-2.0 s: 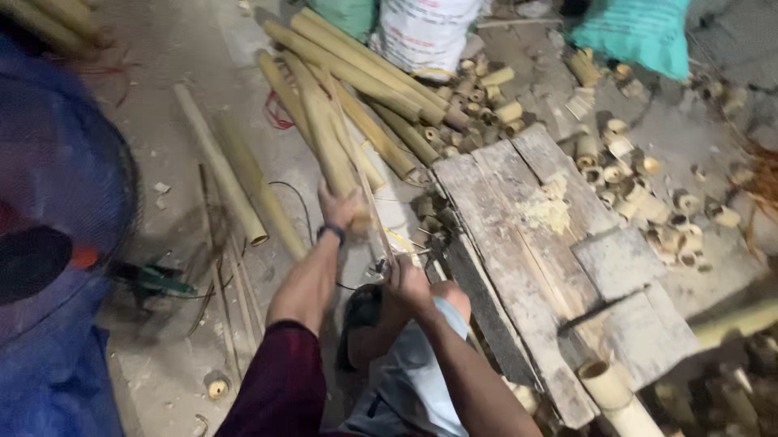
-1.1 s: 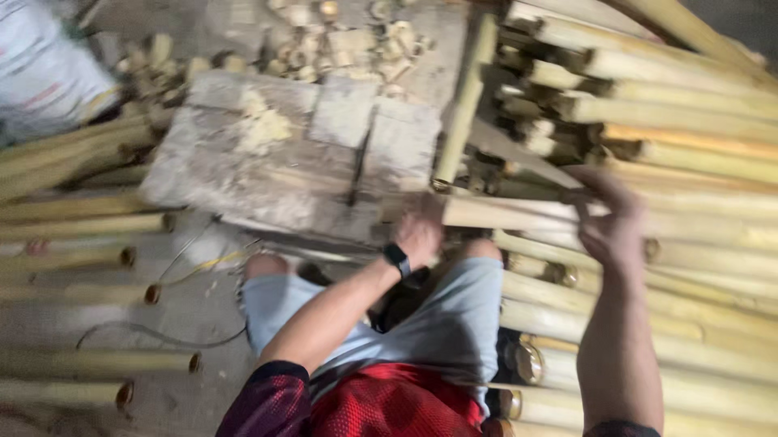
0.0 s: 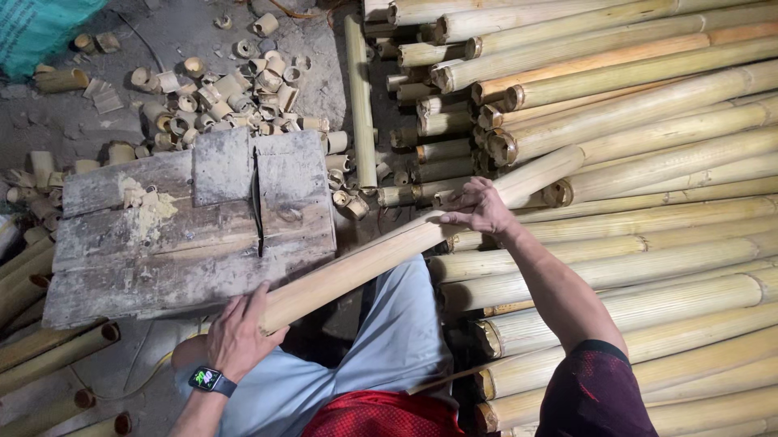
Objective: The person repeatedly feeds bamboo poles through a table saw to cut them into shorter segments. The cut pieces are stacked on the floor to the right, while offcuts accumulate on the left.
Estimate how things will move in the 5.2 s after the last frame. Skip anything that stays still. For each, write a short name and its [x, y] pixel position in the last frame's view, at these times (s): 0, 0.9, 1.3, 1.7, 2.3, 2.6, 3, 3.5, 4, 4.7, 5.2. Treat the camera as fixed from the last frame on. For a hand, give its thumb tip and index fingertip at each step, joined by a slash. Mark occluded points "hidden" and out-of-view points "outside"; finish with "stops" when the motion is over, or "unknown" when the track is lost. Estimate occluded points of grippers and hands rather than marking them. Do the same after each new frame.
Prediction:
thin bamboo measuring stick: [413, 227] [401, 193] hidden hidden hidden hidden hidden hidden hidden [408, 192] [379, 220]
pale bamboo pole: [419, 240] [428, 203] [421, 187] [422, 183] [421, 173] [421, 174] [419, 173] [412, 172] [430, 178] [445, 210] [398, 237]
short bamboo offcut: hidden hidden hidden hidden hidden hidden hidden hidden [262, 210] [58, 81] hidden
left hand: [283, 330]/[260, 278] [246, 232]/[246, 223] [251, 214]/[246, 206] [255, 199]/[250, 203] [252, 191]/[251, 198] [259, 194]/[255, 201] [255, 185]/[254, 191] [255, 181]/[254, 192] [255, 179]/[256, 198] [206, 176]/[193, 174] [261, 236]/[223, 229]
right hand: [444, 224]/[448, 207] [414, 226]/[412, 192] [407, 215]/[409, 179] [419, 204]/[425, 171] [416, 205]/[426, 164] [421, 206]/[426, 168] [416, 202]/[425, 163] [403, 202]/[422, 167] [423, 186]/[459, 177] [411, 224]/[435, 207] [404, 220]/[409, 217]

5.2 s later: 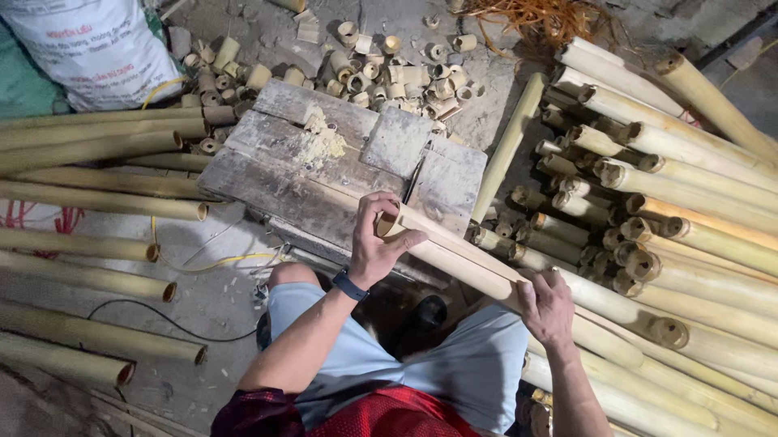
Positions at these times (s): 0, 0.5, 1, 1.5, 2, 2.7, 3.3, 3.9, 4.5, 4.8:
thin bamboo measuring stick: [517, 274] [515, 271] [548, 274] [629, 228] [526, 282] [491, 233] [481, 220] [483, 225] [481, 223] hidden
pale bamboo pole: [535, 301] [525, 286] [599, 296] [731, 231] [478, 225] [539, 266] [534, 243] [544, 247] [551, 241] [553, 242]
left hand: [422, 234]/[393, 209] [413, 220]/[392, 213] [424, 213]/[403, 182] [500, 215]/[518, 144] [445, 194]/[450, 190] [463, 259]/[467, 220] [463, 252]/[465, 211] [468, 257]/[473, 220] [476, 255]/[476, 214] [467, 248]/[467, 208]
right hand: [523, 282]/[523, 281] [576, 310]/[561, 318] [611, 310]/[601, 300] [612, 258]/[637, 207] [508, 291]/[512, 241] [502, 274]/[513, 243] [501, 269]/[513, 230] [519, 277]/[543, 249] [522, 273]/[542, 242] [522, 268]/[541, 244]

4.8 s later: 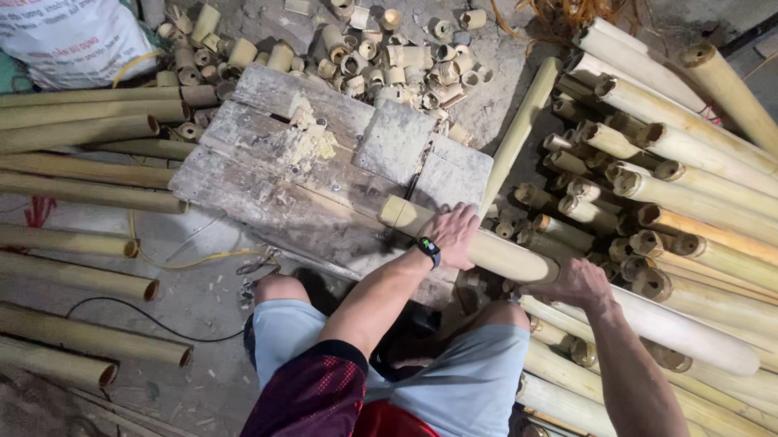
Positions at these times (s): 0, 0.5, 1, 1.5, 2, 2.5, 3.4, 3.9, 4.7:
thin bamboo measuring stick: hidden hidden hidden [503, 298] [482, 261] [417, 280] [458, 311] [618, 406] [644, 428]
pale bamboo pole: [565, 282] [567, 281] [565, 308] [532, 318] [535, 284] [160, 193] [67, 248] stops
long greenish bamboo pole: hidden hidden hidden hidden hidden hidden hidden [681, 410] outside
short bamboo offcut: hidden [391, 204] [363, 223] hidden hidden hidden hidden hidden hidden
left hand: [466, 263]/[469, 220] [471, 269]/[468, 219] [394, 286]/[386, 240] [352, 245]/[347, 248] [339, 293]/[339, 238] [247, 300]/[231, 301] [258, 210]/[245, 203] [528, 335]/[533, 317] [447, 330]/[471, 297]
right hand: [524, 292]/[545, 265] [530, 273]/[564, 279] [525, 304]/[547, 299] [507, 317]/[517, 298] [473, 276]/[504, 275] [308, 274]/[343, 273] [410, 291]/[428, 295] [585, 392]/[603, 395] [609, 425]/[638, 422]

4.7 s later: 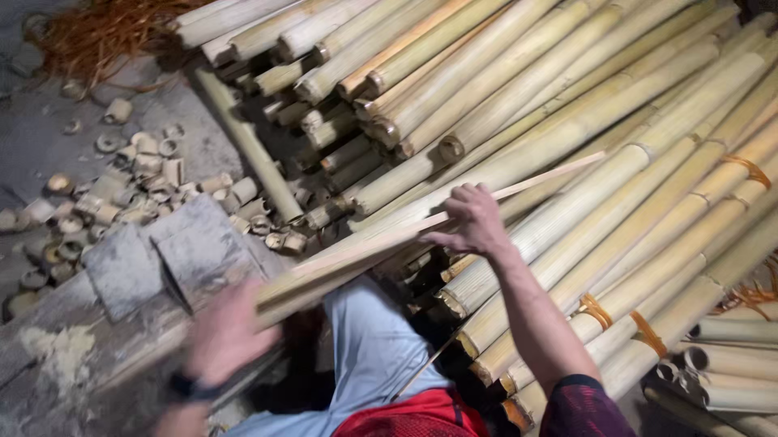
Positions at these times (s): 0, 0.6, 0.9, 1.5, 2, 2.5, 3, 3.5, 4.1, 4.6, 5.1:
thin bamboo measuring stick: [444, 217] [393, 245] [370, 233] [346, 197] [334, 188] [338, 181] [345, 180] [333, 184] [319, 189] [362, 209] [415, 152]
long greenish bamboo pole: [456, 212] [256, 323] [224, 339] [188, 319] [186, 316] [182, 311] [186, 305] [185, 306] [193, 300] [395, 199] [433, 186]
greenish bamboo tube: hidden hidden hidden hidden hidden hidden hidden hidden hidden [16, 419] [0, 423]
left hand: [266, 332]/[254, 294] outside [149, 412]/[115, 380] [128, 396]/[86, 372] [126, 342]/[113, 350] [125, 330]/[113, 336] [125, 322]/[124, 330] [135, 314]/[128, 325] [117, 293]/[139, 317] [106, 378]/[35, 428] [55, 406]/[69, 394]
right hand: [423, 244]/[442, 217] [376, 265]/[371, 248] [344, 260]/[326, 242] [322, 249]/[301, 211] [312, 241]/[297, 203] [319, 242]/[307, 201] [324, 242]/[315, 204] [317, 240]/[307, 209] [314, 228]/[310, 194] [395, 230]/[368, 193] [408, 165]/[422, 158]

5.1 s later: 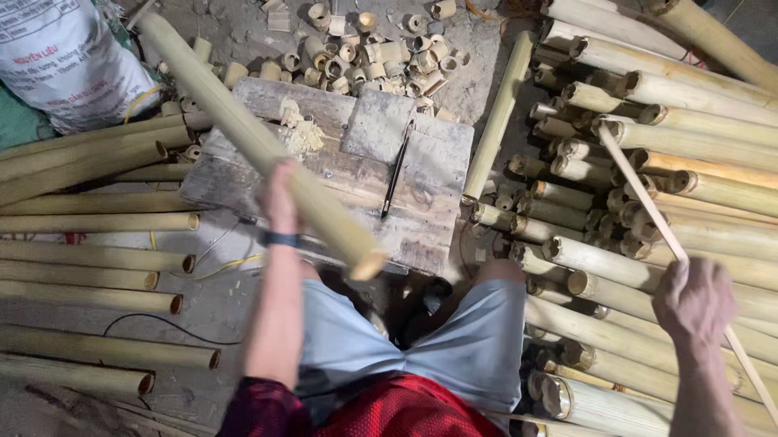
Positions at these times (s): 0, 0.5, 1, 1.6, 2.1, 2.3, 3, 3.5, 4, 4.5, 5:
thin bamboo measuring stick: [683, 261] [488, 254] [425, 251] [431, 259] [467, 261] [514, 247] [500, 204] hidden hidden hidden hidden
greenish bamboo tube: [258, 146] [349, 227] [380, 249] [389, 257] [419, 257] [484, 248] [536, 227] [536, 218] [537, 215] [541, 212] [547, 205]
left hand: [289, 168]/[293, 167] [304, 197]/[317, 183] [263, 212]/[271, 210] [249, 220]/[261, 209] [290, 219]/[300, 215] [360, 199]/[367, 211] [461, 234]/[463, 196] [460, 229]/[466, 186] [469, 234]/[466, 191] [469, 226]/[465, 188] [467, 222]/[462, 180]
right hand: [665, 264]/[680, 269] [425, 235]/[424, 212] [423, 258]/[425, 241] [435, 267]/[442, 258] [431, 276]/[444, 235] [473, 269]/[491, 230] [515, 256]/[537, 219] [530, 247]/[543, 214] [536, 253]/[555, 214] [531, 244]/[553, 206] [534, 232]/[563, 208]

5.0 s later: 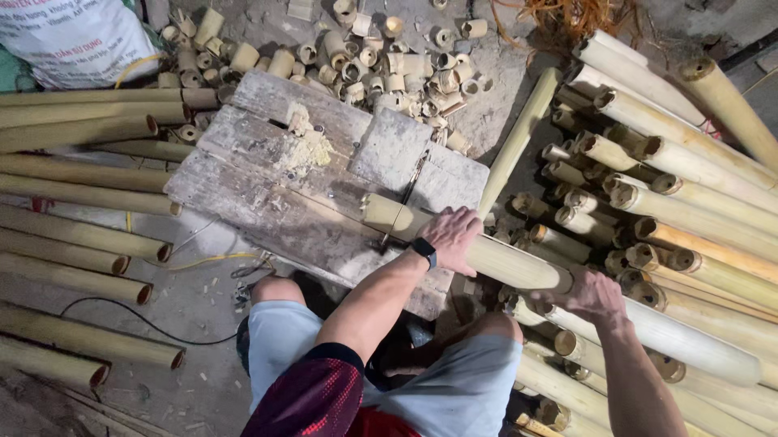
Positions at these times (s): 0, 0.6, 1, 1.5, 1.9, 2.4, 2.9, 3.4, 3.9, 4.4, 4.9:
thin bamboo measuring stick: hidden hidden [378, 227] [321, 287] [378, 270] [567, 371] [636, 435] [638, 412] [563, 355] [544, 340] [566, 396]
greenish bamboo tube: [559, 282] [576, 309] [337, 267] [187, 256] [14, 215] hidden hidden hidden hidden hidden hidden
long bamboo pole with nodes: hidden hidden hidden hidden hidden hidden outside outside outside [687, 423] [633, 409]
short bamboo offcut: hidden [348, 226] [348, 226] [348, 226] [348, 226] [363, 89] hidden hidden hidden hidden hidden
left hand: [469, 271]/[471, 227] [474, 270]/[463, 244] [425, 321]/[424, 308] [261, 256]/[265, 258] [283, 164]/[284, 161] [360, 142]/[356, 134] [554, 365]/[537, 336] [549, 351]/[546, 341] [422, 298]/[422, 286] [445, 298]/[441, 285] [439, 330]/[440, 282]
right hand: [536, 296]/[567, 274] [539, 319]/[564, 277] [402, 267]/[422, 265] [333, 309]/[352, 305] [390, 302]/[398, 304] [564, 361]/[559, 367] [627, 429]/[631, 411] [629, 422]/[638, 403] [555, 360]/[560, 340] [536, 368]/[565, 334] [548, 381]/[573, 366]

